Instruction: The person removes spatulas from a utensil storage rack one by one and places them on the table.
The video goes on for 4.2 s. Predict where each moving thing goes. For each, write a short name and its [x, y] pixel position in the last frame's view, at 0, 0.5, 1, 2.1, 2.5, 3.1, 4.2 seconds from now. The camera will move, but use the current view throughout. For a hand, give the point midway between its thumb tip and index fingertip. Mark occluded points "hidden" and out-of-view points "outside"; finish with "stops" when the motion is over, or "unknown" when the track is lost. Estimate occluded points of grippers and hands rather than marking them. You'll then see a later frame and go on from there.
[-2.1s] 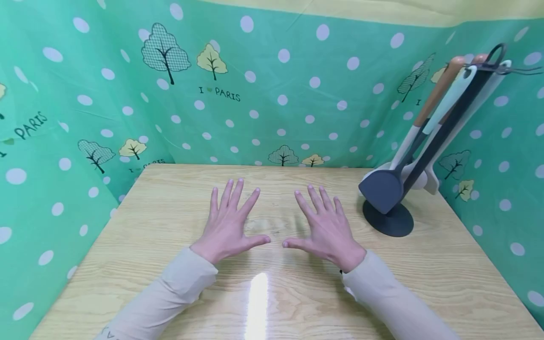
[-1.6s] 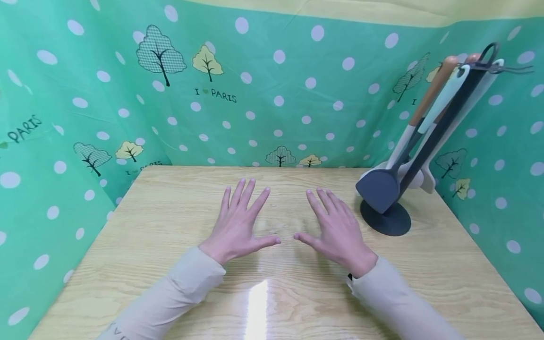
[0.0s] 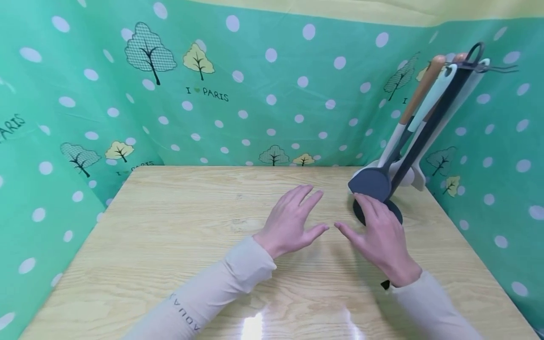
left hand: [323, 210] [345, 203] [368, 190] [394, 176] [392, 172] [389, 169] [392, 163]
right hand: [345, 212] [364, 207] [385, 198] [405, 184] [398, 186] stops

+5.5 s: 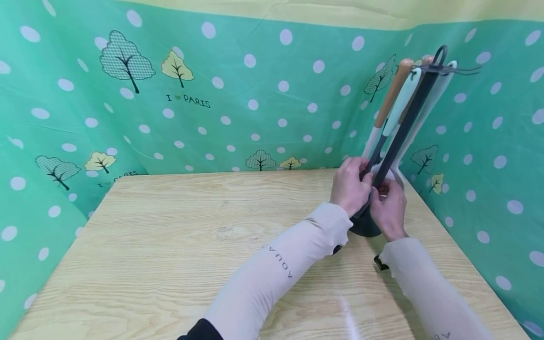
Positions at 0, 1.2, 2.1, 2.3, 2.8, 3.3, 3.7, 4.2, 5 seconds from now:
black utensil rack with hanging utensils: [388, 161] [380, 164] [374, 165] [372, 165] [370, 166] [368, 166] [365, 166] [362, 166] [358, 167]
dark spatula with mint handle: [377, 151] [368, 155] [361, 156] [359, 157] [355, 157] [353, 157] [350, 157] [345, 158] [341, 158]
left hand: [369, 168] [361, 173] [354, 175] [351, 176] [347, 177] [345, 178] [342, 178] [337, 179] [333, 180]
right hand: [376, 184] [369, 188] [363, 189] [360, 190] [358, 190] [356, 191] [353, 192] [351, 193] [347, 193]

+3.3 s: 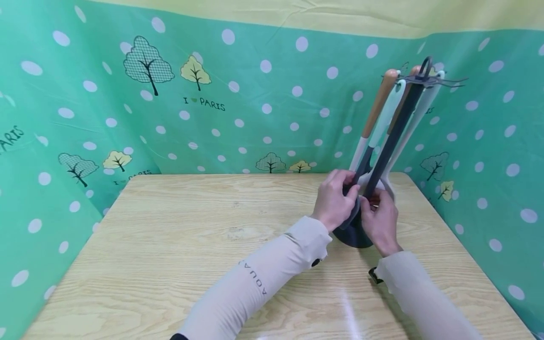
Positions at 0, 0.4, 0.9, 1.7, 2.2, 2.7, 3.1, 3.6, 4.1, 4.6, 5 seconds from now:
black utensil rack with hanging utensils: [379, 170] [377, 170] [373, 170] [370, 171] [367, 171] [364, 172] [361, 172] [358, 172] [353, 172] [350, 173] [346, 173]
dark spatula with mint handle: [365, 161] [362, 161] [358, 162] [353, 162] [349, 163] [346, 164] [342, 164] [340, 163] [335, 164] [331, 165] [328, 165]
left hand: [357, 181] [354, 181] [349, 182] [345, 183] [341, 184] [336, 186] [334, 186] [332, 186] [327, 187] [324, 189] [321, 189]
right hand: [366, 195] [363, 195] [361, 196] [357, 196] [355, 197] [352, 199] [349, 199] [345, 199] [341, 200] [338, 200] [335, 201]

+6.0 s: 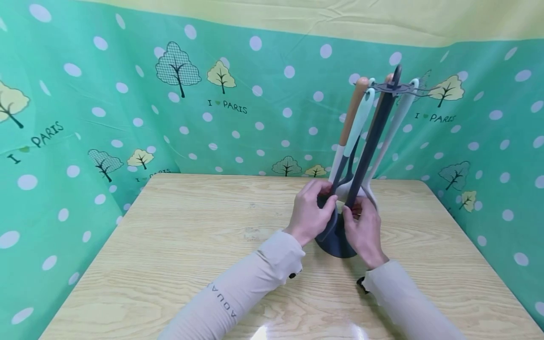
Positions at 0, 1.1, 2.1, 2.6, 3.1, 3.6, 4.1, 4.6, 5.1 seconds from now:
dark spatula with mint handle: [341, 168] [336, 168] [338, 168] [338, 168] [338, 167] [338, 167] [334, 165] [328, 160] [313, 165]

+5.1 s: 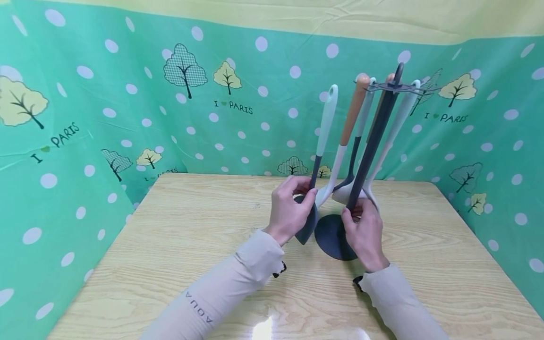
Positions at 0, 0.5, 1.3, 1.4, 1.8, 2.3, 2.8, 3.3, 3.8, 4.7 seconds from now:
dark spatula with mint handle: [317, 165] [297, 172] [275, 181] [273, 182] [263, 184] [247, 192] [231, 197] [214, 196] [206, 198] [181, 198]
left hand: [313, 187] [293, 193] [270, 201] [269, 202] [258, 205] [241, 211] [222, 216] [205, 217] [194, 219] [172, 215]

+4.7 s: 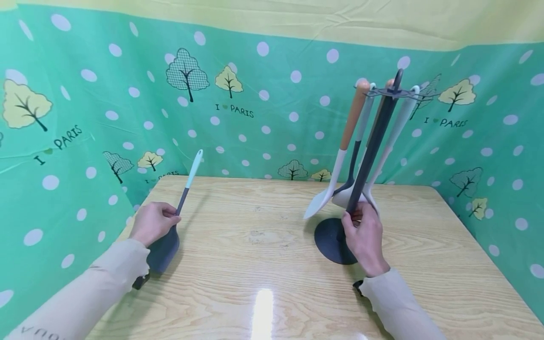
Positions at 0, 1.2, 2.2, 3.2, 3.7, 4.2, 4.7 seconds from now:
dark spatula with mint handle: [182, 200] [164, 205] [157, 210] [160, 216] stops
left hand: [172, 218] [152, 222] [143, 229] [142, 233] [141, 232] [144, 230] [167, 226]

